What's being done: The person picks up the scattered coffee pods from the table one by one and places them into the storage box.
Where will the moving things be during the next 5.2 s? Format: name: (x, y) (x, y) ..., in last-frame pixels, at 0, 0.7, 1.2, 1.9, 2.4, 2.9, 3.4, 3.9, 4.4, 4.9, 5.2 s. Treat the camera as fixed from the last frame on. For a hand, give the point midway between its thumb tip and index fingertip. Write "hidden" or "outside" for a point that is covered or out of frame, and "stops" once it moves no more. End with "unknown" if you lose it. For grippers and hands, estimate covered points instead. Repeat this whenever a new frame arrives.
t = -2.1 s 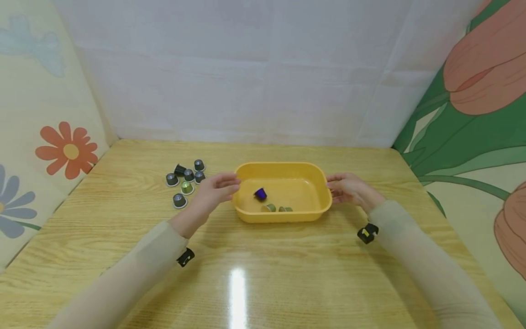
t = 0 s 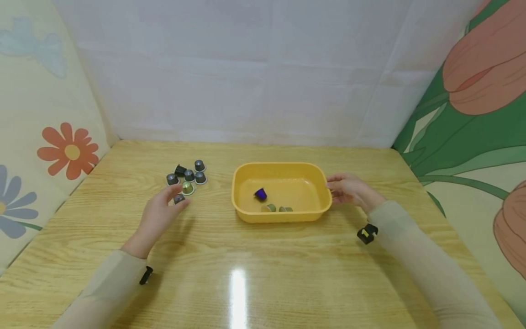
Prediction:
dark gray coffee pod: (179, 198) (179, 198) (179, 198) (179, 198) (178, 197) (177, 196) (184, 196) (199, 191) (208, 189) (218, 186) (224, 184)
left hand: (177, 192) (174, 195) (174, 195) (177, 198) (174, 197) (173, 196) (181, 195) (195, 190) (203, 187) (213, 184) (219, 183)

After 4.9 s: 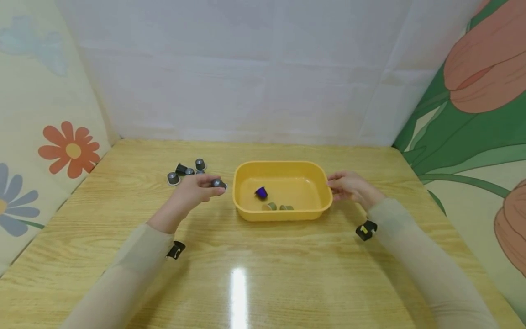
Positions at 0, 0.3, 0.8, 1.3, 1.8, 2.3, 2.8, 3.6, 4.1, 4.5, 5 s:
dark gray coffee pod: (219, 185) (225, 183) (235, 183) (243, 178) (252, 176) (261, 180) (269, 181) (284, 182) (289, 180) (296, 179) (296, 179)
left hand: (214, 183) (220, 181) (229, 181) (237, 177) (247, 176) (256, 180) (265, 180) (281, 182) (286, 181) (291, 180) (292, 180)

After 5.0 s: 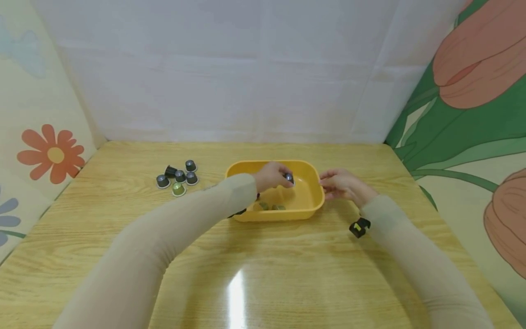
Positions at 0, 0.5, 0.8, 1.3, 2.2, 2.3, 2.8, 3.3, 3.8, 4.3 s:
dark gray coffee pod: (288, 178) (285, 190) stops
left hand: (284, 179) (279, 173) (269, 174) (253, 177) (224, 179) (219, 180) (198, 184) (185, 187) (168, 187) (168, 188)

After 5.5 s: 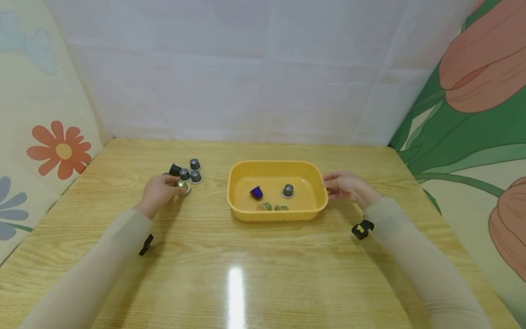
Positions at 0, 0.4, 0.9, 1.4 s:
left hand: (174, 185) (175, 184) (180, 187) (185, 184)

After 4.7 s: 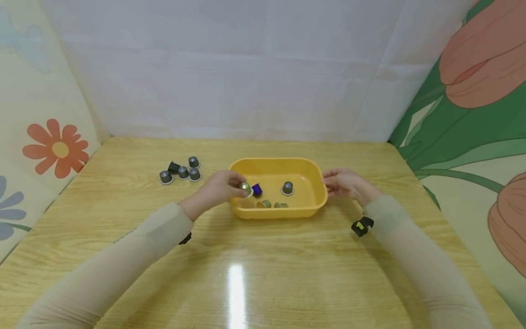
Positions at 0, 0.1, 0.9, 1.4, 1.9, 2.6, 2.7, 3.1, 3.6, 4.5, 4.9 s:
green coffee pod: (246, 189) (246, 189) (250, 207) stops
left hand: (237, 188) (237, 188) (221, 184) (201, 180) (188, 181) (167, 181) (165, 181) (158, 181) (154, 176) stops

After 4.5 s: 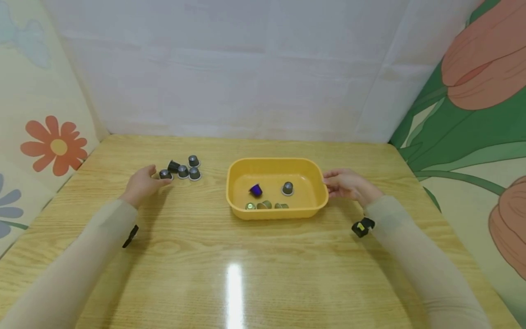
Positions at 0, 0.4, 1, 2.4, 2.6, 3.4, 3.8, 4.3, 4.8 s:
dark gray coffee pod: (165, 175) (165, 175) (166, 174) (159, 176) (161, 176) (169, 179) (174, 178) (180, 178) (192, 178)
left hand: (153, 173) (156, 172) (160, 174) (156, 176) (158, 177) (167, 178) (171, 177) (177, 177) (187, 177)

